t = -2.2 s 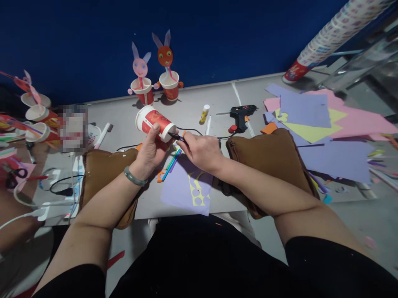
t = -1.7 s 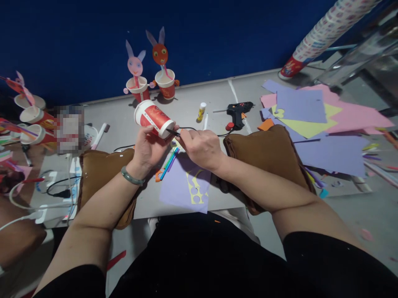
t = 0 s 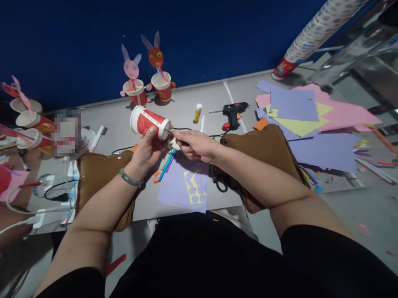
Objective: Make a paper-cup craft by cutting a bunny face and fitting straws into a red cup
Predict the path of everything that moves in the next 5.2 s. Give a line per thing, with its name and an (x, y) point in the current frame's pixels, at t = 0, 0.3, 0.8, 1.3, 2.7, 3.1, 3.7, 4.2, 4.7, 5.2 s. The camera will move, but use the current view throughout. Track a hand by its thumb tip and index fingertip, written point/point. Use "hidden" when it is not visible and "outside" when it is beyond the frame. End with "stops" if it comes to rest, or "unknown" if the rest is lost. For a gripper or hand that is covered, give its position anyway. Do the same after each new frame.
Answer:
red paper cup: (150, 123) (150, 123) (144, 121) (165, 127) (168, 131) (166, 132) (163, 130) stops
small black thread snips: (172, 132) (173, 132) (172, 134) (183, 119) (182, 125) (182, 126) (175, 135) (173, 133) (173, 137) (173, 137)
left hand: (155, 123)/(162, 123) (154, 122)/(161, 122) (148, 119)/(154, 120) (160, 133)/(169, 124) (168, 131)/(177, 131) (168, 132)/(170, 126) (165, 131)/(154, 114) (166, 132)/(156, 121) (166, 131)/(156, 125) (166, 131)/(156, 128)
right hand: (172, 130)/(180, 144) (174, 136)/(179, 138) (168, 133)/(181, 141) (170, 124)/(180, 130) (170, 131)/(181, 138) (169, 135)/(174, 134) (169, 140)/(177, 146) (173, 135)/(183, 146) (171, 135)/(182, 149) (171, 135)/(182, 149)

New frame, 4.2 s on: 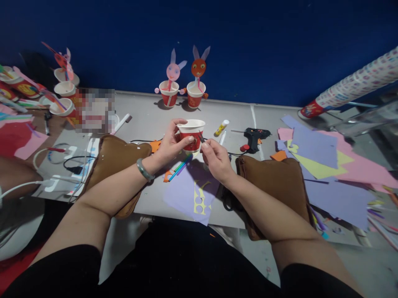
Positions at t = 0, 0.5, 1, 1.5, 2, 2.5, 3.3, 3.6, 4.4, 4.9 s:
red paper cup: (191, 135) (191, 134) (191, 134) (192, 132) (190, 136) (188, 142) (187, 144) (187, 145) (188, 138) (185, 136)
small black thread snips: (201, 140) (199, 144) (199, 144) (198, 141) (197, 142) (195, 144) (194, 145) (195, 146) (199, 142) (199, 142)
left hand: (195, 137)/(186, 124) (194, 136)/(185, 128) (195, 136)/(184, 130) (190, 133)/(185, 135) (188, 132)/(186, 134) (186, 133)/(187, 135) (185, 134)/(187, 137) (186, 133)/(187, 137) (193, 137)/(190, 137) (191, 137)/(191, 139)

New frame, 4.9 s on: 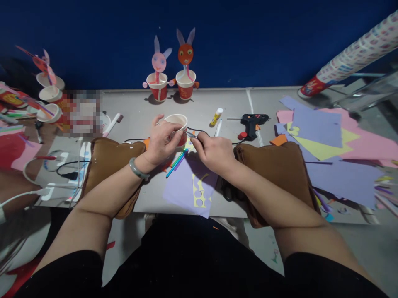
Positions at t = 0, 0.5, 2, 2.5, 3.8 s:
small black thread snips: (192, 135) (191, 135) (190, 134) (192, 131) (200, 136)
left hand: (183, 131)/(184, 132) (183, 131)/(183, 132) (183, 132)/(184, 132) (176, 124)/(177, 124) (176, 126)/(178, 126)
right hand: (190, 138)/(198, 146) (190, 137)/(197, 147) (190, 135)/(195, 147) (192, 133)/(199, 144) (203, 141)/(210, 143)

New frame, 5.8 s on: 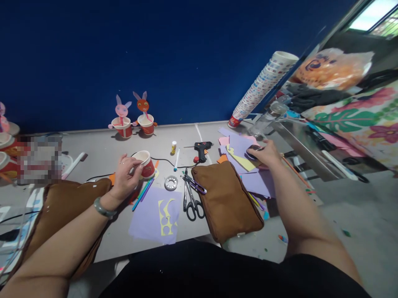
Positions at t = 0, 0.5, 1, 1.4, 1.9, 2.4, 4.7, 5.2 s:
clear glass water bottle: (266, 122) (268, 119) (286, 116) (245, 206) hidden hidden hidden (265, 293)

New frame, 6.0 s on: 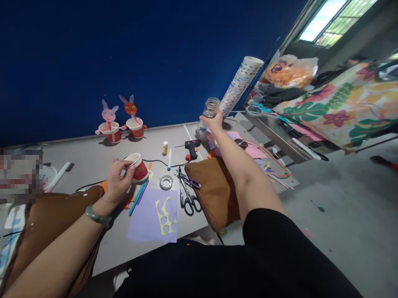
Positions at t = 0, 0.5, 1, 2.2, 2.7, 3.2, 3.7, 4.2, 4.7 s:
left hand: (133, 166)/(134, 166) (134, 166)/(134, 166) (135, 166)/(136, 166) (130, 163)/(131, 162) (129, 163)/(131, 162) (126, 164)/(127, 162) (126, 163)/(127, 163) (124, 161)/(125, 161) (122, 161)/(124, 161)

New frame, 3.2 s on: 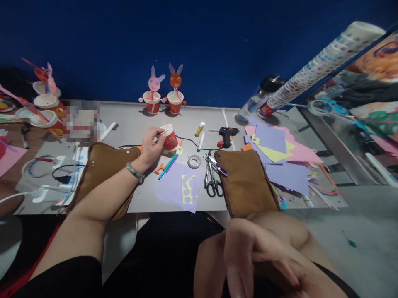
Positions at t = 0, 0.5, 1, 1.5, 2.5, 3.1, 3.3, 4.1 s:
red paper cup: (169, 137) (170, 137) (169, 136) (168, 135) (169, 131) (177, 143) (176, 143) (179, 145)
small black thread snips: (210, 160) (210, 160) (210, 160) (210, 160) (212, 156) (211, 137) (196, 138) (189, 149)
left hand: (164, 134)/(164, 133) (164, 134)/(164, 134) (163, 132)/(163, 132) (162, 131)/(162, 131) (165, 122)/(164, 125) (174, 133)/(171, 138) (172, 135)/(171, 139) (178, 142)/(177, 144)

